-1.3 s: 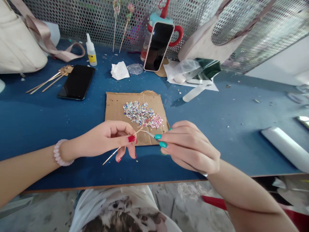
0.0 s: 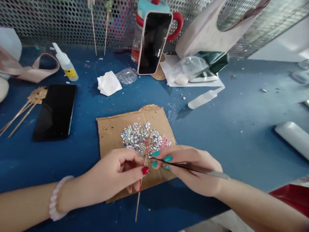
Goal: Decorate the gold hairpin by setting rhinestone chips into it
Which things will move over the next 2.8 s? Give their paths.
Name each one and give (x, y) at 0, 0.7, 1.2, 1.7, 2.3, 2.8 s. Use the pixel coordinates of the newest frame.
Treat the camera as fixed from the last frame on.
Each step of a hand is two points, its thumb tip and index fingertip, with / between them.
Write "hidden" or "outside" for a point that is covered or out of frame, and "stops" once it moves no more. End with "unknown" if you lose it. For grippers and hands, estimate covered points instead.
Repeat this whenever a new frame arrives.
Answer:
metal tweezers: (188, 167) (193, 170) (194, 172) (198, 173) stops
left hand: (153, 175)/(143, 177) (150, 175)/(143, 182) (150, 175)/(143, 182) (150, 179)/(144, 185) stops
right hand: (168, 165)/(166, 165) (175, 169)/(169, 173) (175, 169)/(169, 173) (181, 169)/(172, 174) (175, 172)/(169, 174) (181, 170)/(171, 175)

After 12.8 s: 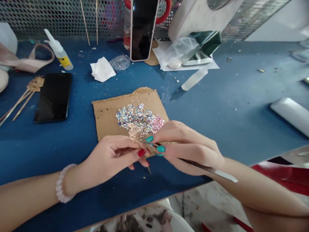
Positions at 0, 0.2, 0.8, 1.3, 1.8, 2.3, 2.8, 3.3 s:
gold hairpin with ornate head: (140, 144) (141, 147) (147, 157) (145, 157) (150, 163) (151, 165) (151, 163) (150, 159)
metal tweezers: (193, 163) (190, 171) (204, 189) (204, 191) (208, 193) (213, 198) (213, 201) (214, 202)
left hand: (145, 154)/(152, 157) (151, 158)/(156, 151) (157, 168)/(163, 162) (156, 167)/(165, 160) (162, 177)/(168, 174) (162, 179)/(172, 182) (163, 181)/(170, 186) (156, 170)/(160, 189)
right hand: (163, 151)/(162, 161) (161, 158)/(159, 167) (170, 171)/(170, 181) (168, 171)/(170, 179) (174, 173)/(172, 181) (177, 173)/(175, 183) (177, 177)/(174, 185) (179, 181)/(177, 185)

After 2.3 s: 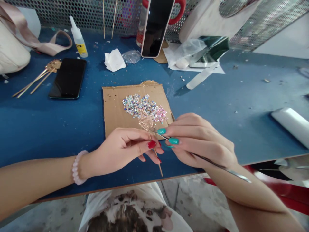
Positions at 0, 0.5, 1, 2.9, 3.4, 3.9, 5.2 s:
gold hairpin with ornate head: (151, 137) (151, 137) (151, 134) (153, 135) (152, 129) stops
metal tweezers: (202, 158) (201, 161) (202, 161) hidden (207, 160) (208, 163) (205, 159)
left hand: (159, 149)/(168, 152) (160, 150)/(166, 156) (155, 143)/(156, 158) (159, 146)/(159, 161) (146, 139)/(149, 154) (144, 139)/(146, 154) (145, 136)/(144, 154)

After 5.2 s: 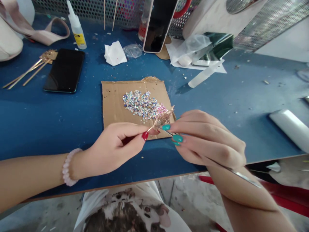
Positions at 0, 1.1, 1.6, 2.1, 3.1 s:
gold hairpin with ornate head: (153, 126) (154, 128) (156, 130) stops
metal tweezers: (210, 159) hidden hidden (231, 170) hidden
left hand: (146, 134)/(144, 153) (145, 137)/(136, 156) (145, 138)/(141, 157) (144, 140)/(152, 151) (146, 141)/(156, 151)

